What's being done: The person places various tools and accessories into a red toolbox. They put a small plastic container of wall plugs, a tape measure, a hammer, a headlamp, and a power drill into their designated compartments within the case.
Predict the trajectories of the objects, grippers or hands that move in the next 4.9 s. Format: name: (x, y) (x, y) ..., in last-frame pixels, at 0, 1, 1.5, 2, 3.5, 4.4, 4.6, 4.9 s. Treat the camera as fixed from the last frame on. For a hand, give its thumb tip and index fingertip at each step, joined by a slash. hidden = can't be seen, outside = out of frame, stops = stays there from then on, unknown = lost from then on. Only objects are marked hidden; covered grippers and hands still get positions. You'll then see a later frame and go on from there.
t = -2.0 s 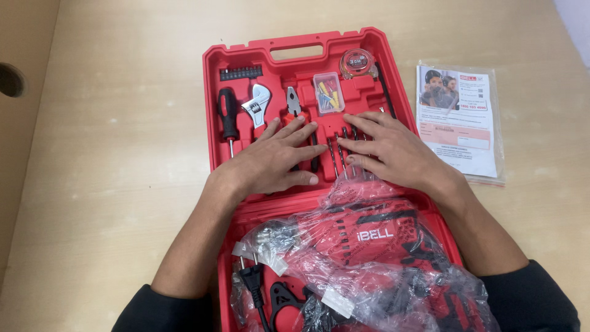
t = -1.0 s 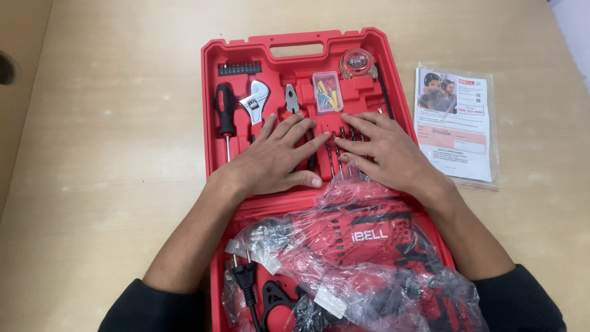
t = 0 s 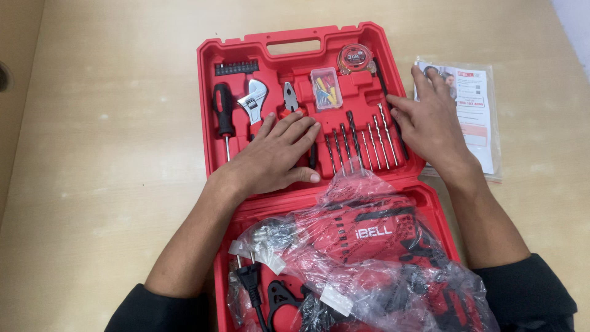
thin black rod: (390, 107) (390, 107) (390, 107) (398, 109) (347, 132) (336, 129) (336, 129) (395, 99)
left hand: (319, 182)/(317, 124) (319, 180)/(318, 127) (320, 180)/(318, 127) (320, 181)/(318, 126) (294, 104)/(297, 89) (297, 107)/(302, 87) (298, 109)/(302, 86) (291, 98)/(294, 80)
right hand: (395, 112)/(388, 93) (387, 131)/(399, 128) (393, 101)/(398, 92) (393, 97)/(394, 88) (369, 142)/(361, 127) (369, 144)/(360, 132) (368, 143)/(359, 134) (406, 107)/(405, 98)

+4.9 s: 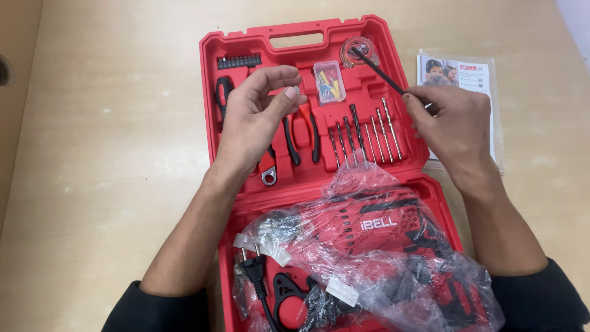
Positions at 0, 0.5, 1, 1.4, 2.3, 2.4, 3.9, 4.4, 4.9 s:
thin black rod: (398, 89) (411, 98) (395, 105) stops
left hand: (292, 89)/(294, 70) (290, 88)/(298, 76) (315, 116)/(323, 104) (326, 134)/(330, 119) (365, 117)/(386, 60) (368, 112)/(383, 62) (359, 103)/(385, 61) (356, 105)/(382, 58) (354, 101)/(380, 68)
right hand: (408, 97)/(408, 89) (406, 100)/(408, 94) (402, 143)/(396, 110) (411, 152)/(386, 102) (413, 147)/(399, 110) (410, 146)/(395, 108) (399, 114)/(390, 101) (388, 125)/(398, 120) (394, 131)/(396, 113)

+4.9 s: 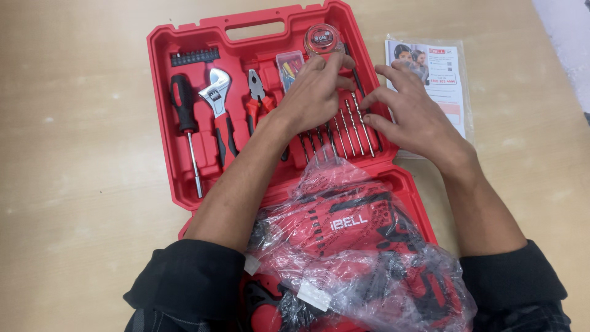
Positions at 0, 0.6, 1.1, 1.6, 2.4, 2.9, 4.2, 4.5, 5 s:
left hand: (326, 95)/(349, 61) (326, 96)/(352, 63) (324, 111)/(344, 95) (324, 114)/(347, 95) (321, 115)/(340, 107) (317, 116)/(338, 115) (262, 95)/(275, 83) (264, 104)/(273, 94) (272, 112)/(278, 99)
right hand: (367, 123)/(367, 105) (370, 145)/(364, 113) (364, 148)/(353, 117) (369, 152)/(354, 121) (357, 153)/(346, 124) (358, 158)/(345, 123) (346, 105)/(348, 99) (344, 114)/(344, 104) (338, 142)/(330, 105)

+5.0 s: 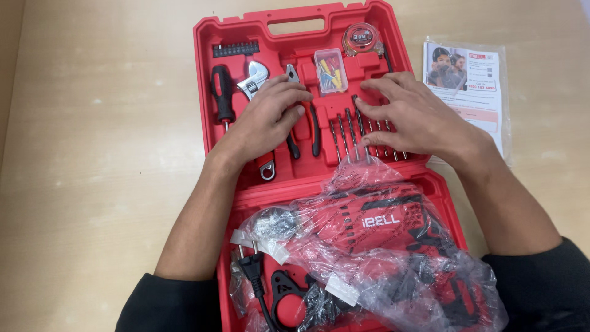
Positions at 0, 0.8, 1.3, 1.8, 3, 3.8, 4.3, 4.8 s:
left hand: (302, 110)/(308, 98) (308, 118)/(313, 98) (335, 118)/(354, 107) (318, 120)/(334, 122) (311, 123)/(330, 129) (308, 122)/(329, 119) (316, 121)/(334, 118) (315, 122)/(335, 118)
right hand: (366, 145)/(360, 106) (366, 144)/(361, 106) (374, 132)/(369, 118) (357, 136)/(359, 126) (369, 122)/(371, 111) (367, 130)/(369, 116) (368, 132)/(373, 120) (368, 132)/(373, 120)

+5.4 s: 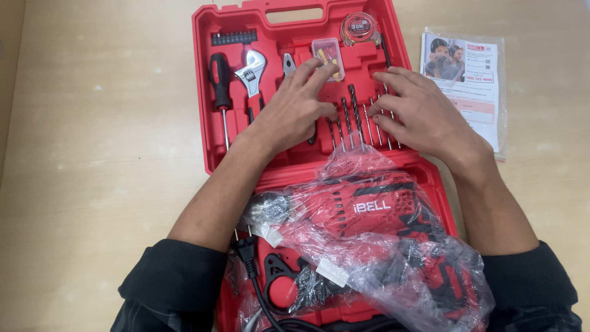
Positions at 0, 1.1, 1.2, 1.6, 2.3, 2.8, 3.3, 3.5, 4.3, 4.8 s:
left hand: (311, 115)/(332, 115) (308, 109)/(344, 90) (308, 109)/(345, 89) (307, 111)/(341, 86) (313, 109)/(339, 89) (315, 107)/(340, 89) (319, 107)/(340, 85) (331, 114)/(345, 84) (288, 118)/(285, 78) (289, 118)/(281, 79)
right hand: (378, 120)/(377, 108) (370, 139)/(362, 110) (373, 144)/(361, 109) (378, 146)/(366, 103) (388, 150)/(376, 106) (385, 150)/(377, 106) (387, 144)/(383, 105) (388, 147)/(381, 108) (396, 149)/(381, 104) (396, 143)/(398, 123)

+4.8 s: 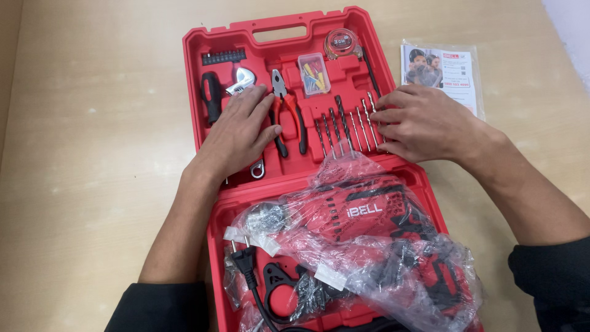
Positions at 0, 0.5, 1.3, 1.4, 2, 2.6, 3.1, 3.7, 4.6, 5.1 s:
small clear box of wall plugs: (313, 75) (313, 75) (313, 75) (313, 75) (313, 75) (311, 73) (310, 72) (304, 98) (316, 131) (302, 139)
left hand: (278, 130)/(269, 93) (280, 131)/(270, 95) (274, 117)/(268, 88) (270, 112)/(266, 84) (246, 102)/(237, 72) (247, 104)/(239, 73) (251, 106)/(241, 77) (283, 111)/(277, 66) (313, 139)/(311, 115) (289, 113)/(293, 90)
right hand: (382, 148)/(383, 129) (387, 152)/(372, 123) (375, 119)/(366, 89) (366, 105)/(362, 85) (327, 102)/(306, 54) (327, 98)/(309, 51) (329, 93)/(307, 53) (347, 124)/(316, 79) (338, 148)/(326, 105) (341, 150)/(329, 96)

